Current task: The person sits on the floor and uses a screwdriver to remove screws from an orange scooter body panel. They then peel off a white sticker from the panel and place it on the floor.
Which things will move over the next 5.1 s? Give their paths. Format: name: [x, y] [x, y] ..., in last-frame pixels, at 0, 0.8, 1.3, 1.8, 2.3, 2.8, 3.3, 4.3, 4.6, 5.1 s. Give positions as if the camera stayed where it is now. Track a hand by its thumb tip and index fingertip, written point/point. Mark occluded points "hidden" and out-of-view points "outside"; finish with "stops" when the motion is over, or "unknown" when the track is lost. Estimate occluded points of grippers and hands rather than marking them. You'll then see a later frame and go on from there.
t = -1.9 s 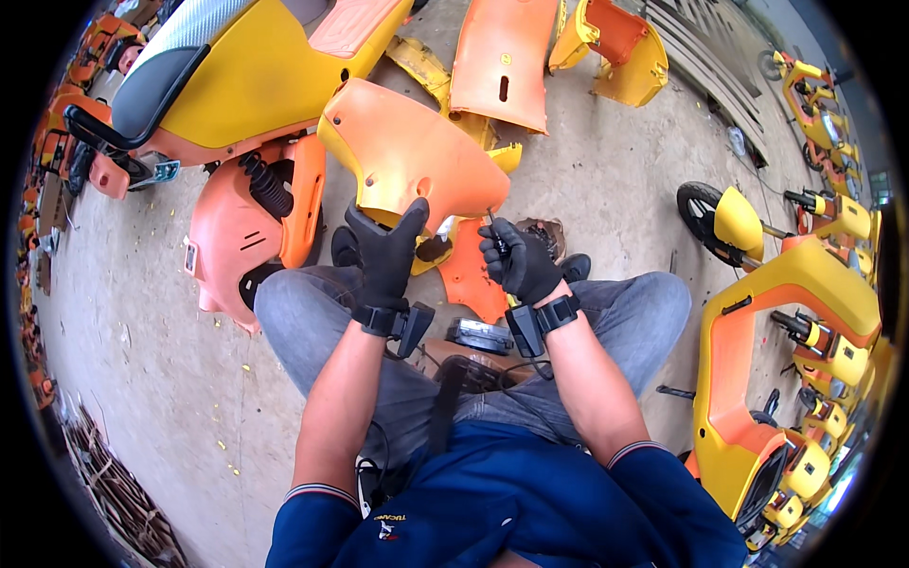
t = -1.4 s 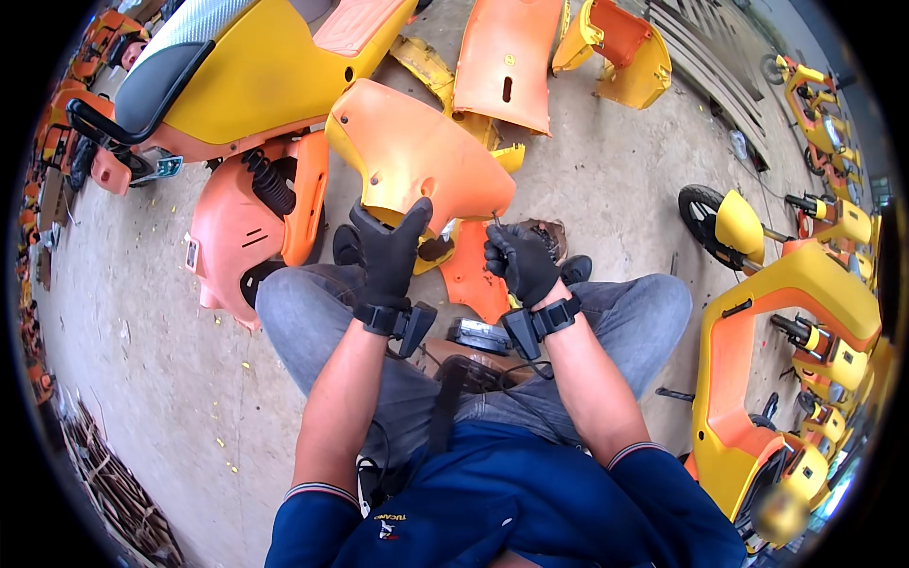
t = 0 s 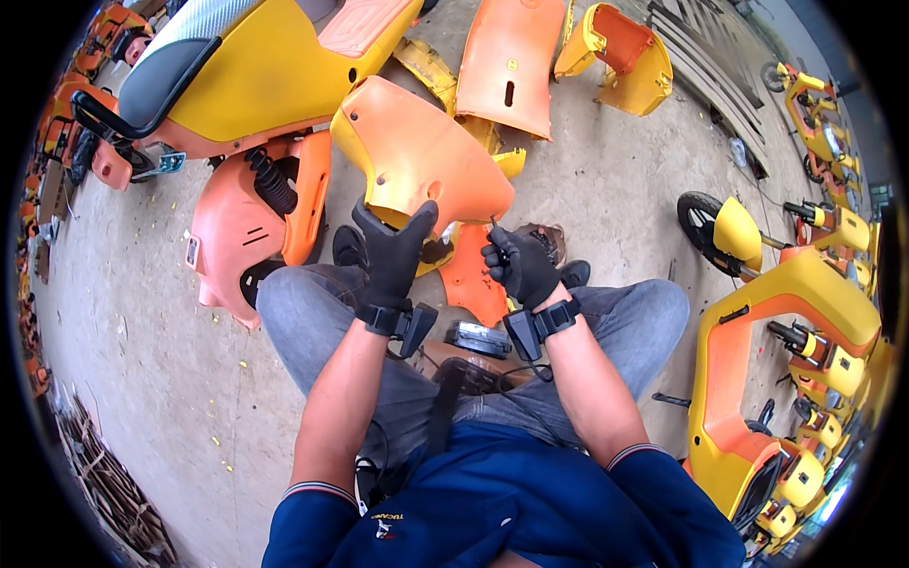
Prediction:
orange and yellow scooter handlebar cover: [419, 153] [420, 155] [416, 156] [418, 165] [416, 171] [442, 181] [597, 171] [633, 232] [585, 148] [585, 148]
small metal screwdriver: [497, 231] [499, 229] [503, 223] [500, 236] [511, 248] [522, 259] [533, 270] stops
left hand: [427, 207]/[389, 193] [425, 206]/[387, 194] [415, 203]/[382, 193] [407, 201]/[384, 191] [402, 199]/[390, 184] [409, 195]/[425, 190] [417, 206]/[417, 218] [417, 216]/[418, 219] stops
right hand: [498, 230]/[492, 239] [505, 223]/[492, 234] [514, 217]/[495, 222] [503, 220]/[488, 229] [516, 212]/[512, 217] [514, 211]/[512, 205] [620, 177]/[626, 185] [661, 228]/[667, 235] [643, 238]/[653, 246] [615, 246]/[625, 249]

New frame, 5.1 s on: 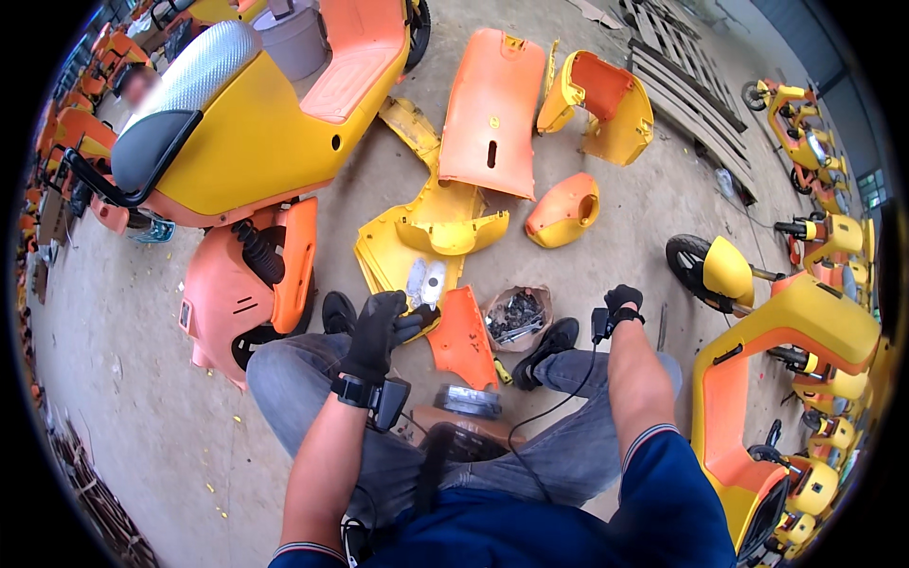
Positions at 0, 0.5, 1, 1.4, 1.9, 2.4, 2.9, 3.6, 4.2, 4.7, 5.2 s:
orange and yellow scooter handlebar cover: [564, 210] [564, 210] [564, 210] [564, 210] [564, 210] [564, 210] [551, 197] [547, 209] [553, 216] [542, 241] [549, 250]
left hand: [394, 295]/[398, 296] [392, 296]/[396, 297] [394, 296]/[399, 298] [392, 297]/[399, 297] [417, 259]/[419, 259] [406, 239]/[407, 237] [411, 231]/[414, 232] [414, 236]/[416, 237] stops
right hand: [601, 298]/[611, 300] [580, 307]/[588, 306] [577, 310]/[585, 308] [577, 311]/[584, 308] [583, 254]/[582, 261] [574, 223]/[577, 230] [569, 213]/[574, 207] [559, 223]/[565, 216] [568, 255]/[567, 264] [570, 248]/[583, 259] [579, 263]/[583, 271]

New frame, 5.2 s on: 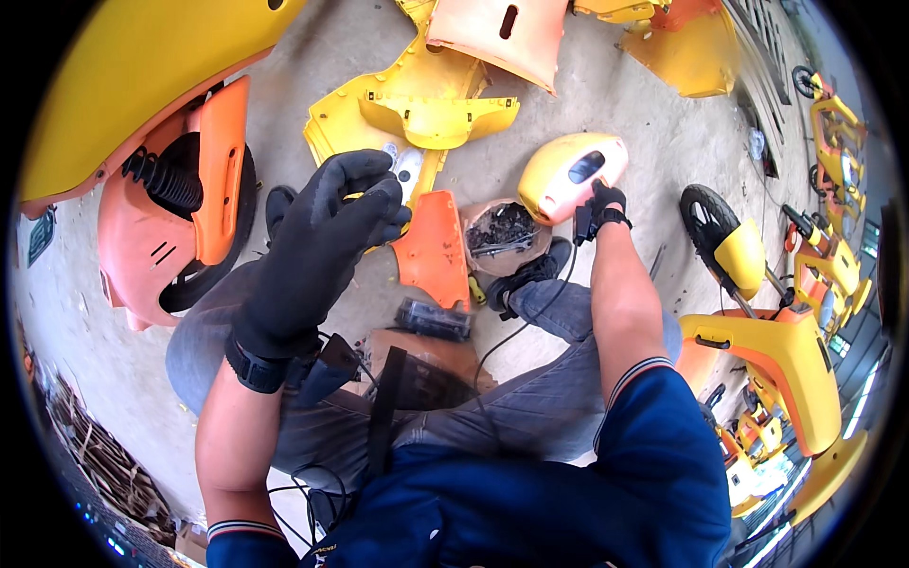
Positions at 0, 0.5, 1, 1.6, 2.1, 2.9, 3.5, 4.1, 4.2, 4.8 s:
left hand: [380, 184]/[392, 167] [389, 193]/[393, 171] [375, 182]/[382, 161] [329, 171]/[352, 147] [317, 183]/[350, 149] [303, 181]/[337, 145] [315, 176]/[345, 140] [316, 178]/[345, 143] [318, 175]/[345, 142] [279, 184]/[308, 151]
right hand: [593, 182]/[594, 192] [569, 191]/[589, 187] [590, 184]/[594, 166] [498, 214]/[496, 205] [459, 220]/[463, 226] [520, 245]/[527, 228] [506, 247]/[503, 227] [441, 203]/[438, 204] [420, 207]/[417, 207] [393, 201]/[405, 189]

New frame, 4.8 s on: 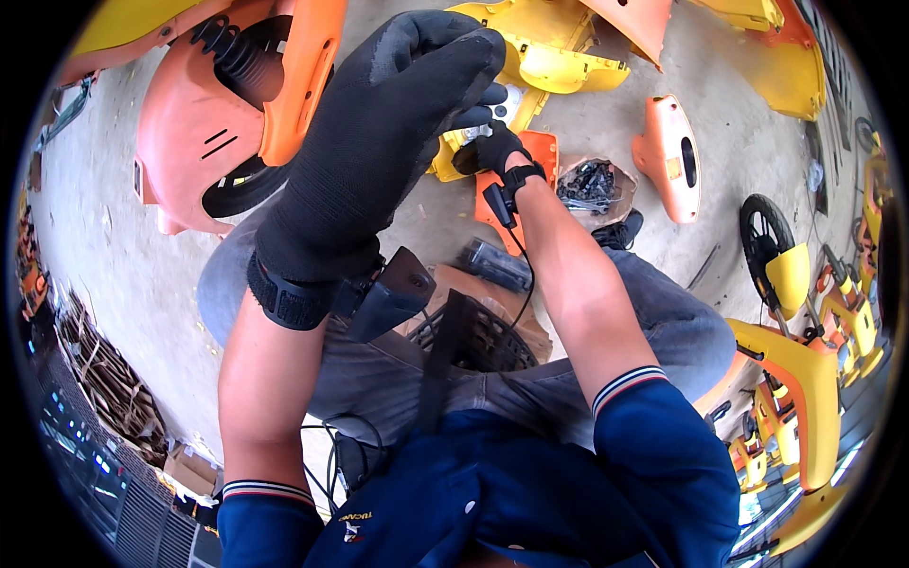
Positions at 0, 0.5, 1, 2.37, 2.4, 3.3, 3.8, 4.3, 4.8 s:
white oval plastic display grid: hidden hidden hidden hidden hidden [459, 60] [394, 62] [414, 63] [428, 61]
left hand: [462, 50]/[485, 32] [470, 44]/[484, 36] [477, 59]/[480, 36] [456, 47]/[459, 36] [456, 49]/[458, 37] [423, 73]/[407, 38] [428, 72]/[443, 31] [438, 45]/[451, 32] [439, 26]/[470, 29]
right hand: [476, 137]/[489, 128] [479, 141]/[481, 134] [508, 132]/[509, 135] [474, 149]/[487, 109] [478, 143]/[486, 111] [469, 73]/[442, 73] [491, 75]/[470, 64] [491, 131]/[490, 122] [497, 130]/[496, 123]

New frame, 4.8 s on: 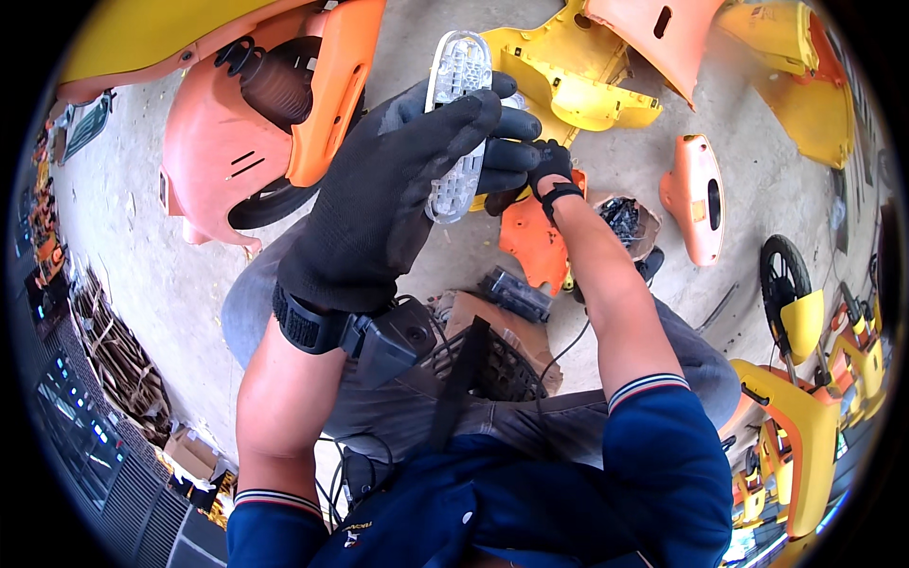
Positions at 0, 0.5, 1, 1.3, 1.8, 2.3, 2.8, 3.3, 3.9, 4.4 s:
white oval plastic display grid: [457, 126] [457, 113] [526, 142] [523, 149] [550, 163] [558, 171] [567, 181] stops
pale oval circuit board: hidden [564, 110] [646, 201] [627, 210] [653, 208] [652, 213] [646, 216] [657, 202] [657, 195] [650, 203]
left hand: [468, 95]/[502, 88] [401, 37]/[513, 72] [485, 73]/[574, 115] [492, 77]/[579, 109] [541, 118]/[586, 130] [556, 153]/[574, 112] [555, 140]/[597, 136] [542, 129]/[593, 128] [547, 120]/[587, 130] [537, 123]/[595, 141]
right hand: [526, 161]/[525, 153] [571, 133]/[571, 129] [665, 262]/[658, 222] [662, 264]/[657, 222] [694, 255]/[685, 226] [702, 252]/[689, 223] [699, 253]/[684, 220] [702, 241]/[687, 212] [703, 237]/[689, 207] [700, 237]/[680, 209]

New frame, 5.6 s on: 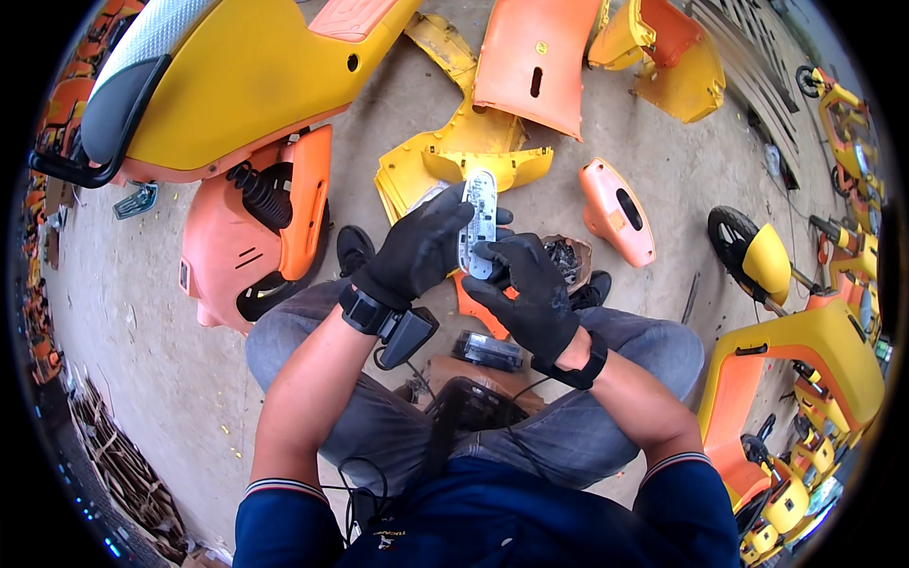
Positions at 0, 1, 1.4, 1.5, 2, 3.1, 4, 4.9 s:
white oval plastic display grid: [479, 222] [484, 245] [484, 240] [483, 235] [484, 240] [487, 244] [505, 228] [506, 230]
pale oval circuit board: [481, 227] [485, 250] [485, 246] [485, 244] [485, 246] [487, 251] [506, 232] [506, 236]
left hand: [464, 202]/[490, 188] [490, 235]/[508, 221] [484, 240]/[502, 224] [480, 232]/[501, 222] [480, 235]/[500, 226] [482, 261]/[505, 223] [499, 237]/[503, 224] [482, 243]/[499, 229]
right hand: [474, 286]/[487, 244] [512, 243]/[511, 201] [513, 240]/[516, 206] [515, 238]/[519, 205] [517, 236]/[519, 205] [525, 229]/[524, 208] [547, 213]/[541, 205] [546, 216]/[543, 197]

